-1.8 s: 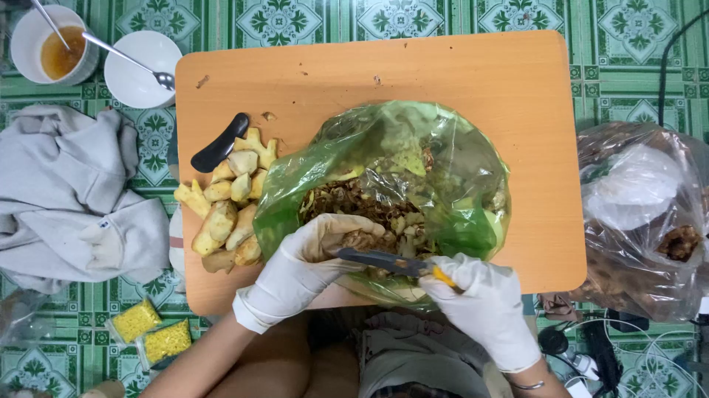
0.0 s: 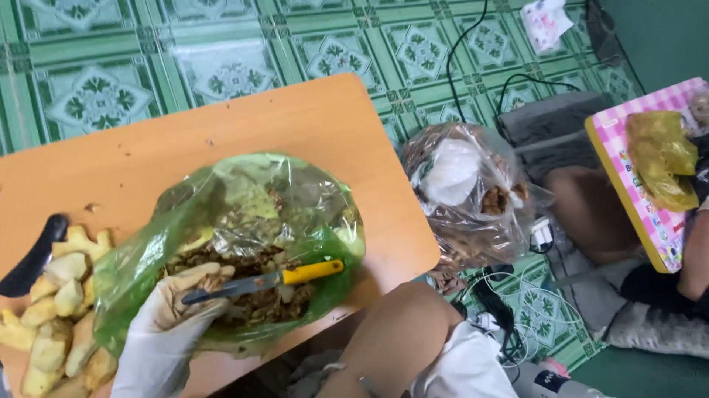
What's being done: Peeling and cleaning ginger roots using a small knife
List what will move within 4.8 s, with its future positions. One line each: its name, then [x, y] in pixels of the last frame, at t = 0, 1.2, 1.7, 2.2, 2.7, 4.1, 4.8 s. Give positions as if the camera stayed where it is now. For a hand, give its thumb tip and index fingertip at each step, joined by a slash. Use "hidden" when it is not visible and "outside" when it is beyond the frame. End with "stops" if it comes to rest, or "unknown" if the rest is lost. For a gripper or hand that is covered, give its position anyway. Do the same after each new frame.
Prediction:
small knife with yellow handle: [264, 282] [254, 310] [255, 303] [298, 278] [319, 233] [260, 313] [264, 306]
small ginger root piece: [208, 285] [215, 300] [220, 303] [202, 307] [204, 316] [186, 302] [189, 301]
left hand: [219, 310]/[208, 277] [213, 321]/[219, 284] [223, 329]/[229, 293] [205, 329]/[208, 282] [212, 333]/[221, 292] [196, 320]/[199, 278] [201, 320]/[201, 281]

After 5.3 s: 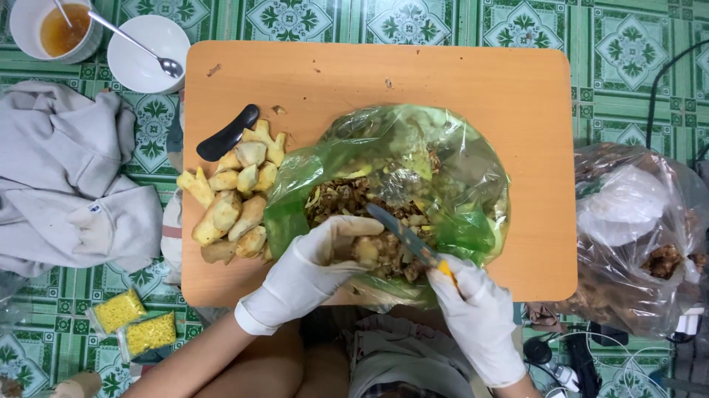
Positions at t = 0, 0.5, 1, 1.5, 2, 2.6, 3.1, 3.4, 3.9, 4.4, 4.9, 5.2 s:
small knife with yellow handle: [420, 248] [398, 278] [400, 278] [390, 237] [381, 237] [382, 233] [385, 228] [379, 235] [396, 234] [391, 236] [382, 249] [386, 251]
small ginger root piece: [364, 250] [355, 234] [370, 243] [371, 220] [359, 219] [368, 215] [360, 208] [355, 216] [372, 214] [366, 217] [365, 232] [371, 244]
left hand: [366, 268]/[376, 232] [355, 259]/[369, 216] [357, 264]/[378, 225] [370, 250]/[375, 218] [363, 244]/[363, 207] [370, 243]/[368, 202] [348, 242]/[347, 199] [355, 244]/[356, 210] [368, 243]/[367, 205] [361, 246]/[373, 203] [362, 258]/[373, 225] [365, 262]/[378, 228]
right hand: [437, 271]/[440, 259] [418, 296]/[421, 278] [424, 293]/[427, 275] [423, 275]/[428, 233] [570, 306]/[566, 238] [541, 271]/[480, 205] unknown

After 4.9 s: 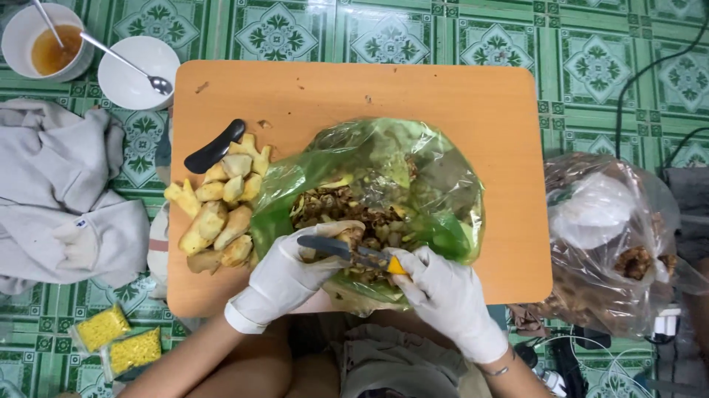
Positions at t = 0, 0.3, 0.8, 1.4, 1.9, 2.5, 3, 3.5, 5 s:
small knife with yellow handle: [363, 255] [367, 257] [380, 264] [394, 248] [399, 283] [420, 259] [402, 299] [403, 297] [380, 270]
small ginger root piece: [347, 239] [352, 250] [345, 249] [349, 255] [347, 255] [355, 259] [353, 254] [352, 251] [360, 261]
left hand: [344, 263]/[353, 232] [347, 267]/[359, 234] [346, 268]/[352, 238] [347, 274]/[353, 239] [347, 273]/[350, 232] [352, 274]/[360, 238] [351, 277]/[368, 238] [350, 275]/[367, 238] [355, 285]/[372, 254]
right hand: [400, 277]/[394, 250] [399, 278]/[396, 262] [406, 287]/[402, 268] [416, 280]/[418, 264] [418, 305]/[417, 285] [436, 284]/[437, 267] [425, 315]/[421, 290] [428, 310]/[428, 292] [406, 285]/[408, 266]

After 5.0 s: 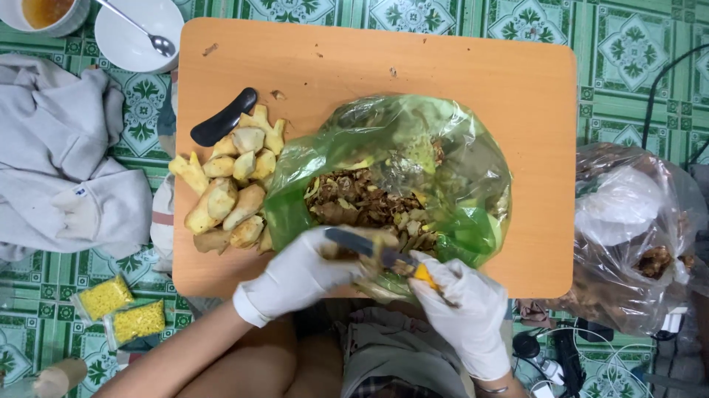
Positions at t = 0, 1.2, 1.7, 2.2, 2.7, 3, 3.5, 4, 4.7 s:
small knife with yellow handle: [391, 258] [409, 271] [403, 266] [411, 248] [415, 264] [393, 258] [419, 255] [406, 268] [387, 269]
small ginger root piece: [371, 249] [357, 227] [358, 229] [370, 243] [370, 237] [366, 257] [366, 228] [364, 233] [372, 252]
left hand: [365, 274]/[384, 242] [345, 258]/[371, 212] [359, 256]/[375, 221] [371, 267]/[375, 240] [365, 268]/[384, 231] [369, 283]/[366, 259] [366, 255]/[381, 210] [359, 258]/[379, 221] [359, 272]/[385, 237]
right hand: [418, 274]/[422, 256] [434, 293]/[432, 269] [428, 282]/[432, 267] [434, 269]/[434, 249] [435, 288]/[434, 266] [416, 270]/[414, 250] [441, 271]/[435, 252] [429, 279]/[429, 257] [418, 274]/[418, 256]

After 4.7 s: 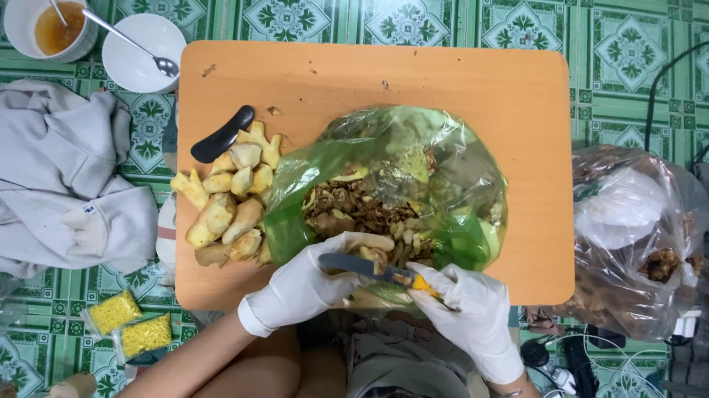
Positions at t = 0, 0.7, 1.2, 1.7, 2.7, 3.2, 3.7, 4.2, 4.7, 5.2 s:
small knife with yellow handle: [388, 274] [424, 262] [404, 274] [419, 249] [409, 270] [403, 268] [422, 247] [404, 270] [406, 276] [399, 273]
small ginger root piece: [371, 258] [357, 244] [363, 241] [375, 253] [359, 237] [367, 249] [372, 249] [360, 240] stops
left hand: [359, 278]/[383, 242] [362, 269]/[372, 224] [352, 265]/[377, 227] [372, 276]/[382, 239] [356, 252]/[375, 228] [360, 259]/[375, 234] [367, 273]/[380, 234] [360, 267]/[378, 224] [358, 267]/[375, 227] [351, 269]/[377, 231]
right hand: [419, 278]/[418, 260] [445, 279]/[441, 261] [429, 289]/[429, 267] [436, 275]/[437, 255] [431, 295]/[431, 272] [426, 288]/[427, 270] [438, 274]/[439, 253] [428, 294]/[429, 273] [430, 296]/[429, 274] [421, 288]/[421, 268]

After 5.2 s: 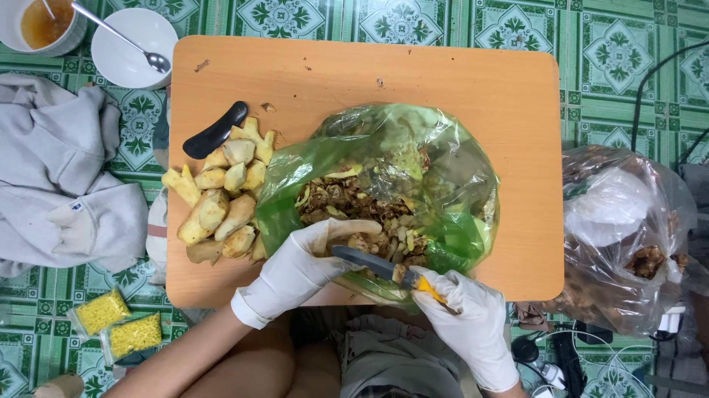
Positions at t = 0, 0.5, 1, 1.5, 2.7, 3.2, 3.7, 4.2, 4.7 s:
small knife with yellow handle: [397, 273] [392, 271] [417, 267] [401, 274] [406, 285] [394, 250] [405, 282] [440, 263] [410, 282]
small ginger root piece: [357, 243] [360, 253] [356, 246] [359, 254] [360, 251] [376, 272] [363, 250] [364, 254] [360, 247]
left hand: [350, 269]/[375, 231] [367, 283]/[370, 255] [361, 269]/[369, 229] [360, 277]/[375, 240] [355, 271]/[371, 233] [370, 295]/[383, 257] [352, 274]/[373, 234] [356, 277]/[376, 238] [358, 267]/[375, 231]
right hand: [419, 288]/[418, 268] [419, 282]/[416, 264] [441, 287]/[439, 265] [429, 288]/[429, 268] [426, 298]/[426, 275] [419, 267]/[420, 250] [430, 297]/[427, 276] [452, 284]/[453, 265] [430, 299]/[430, 276]

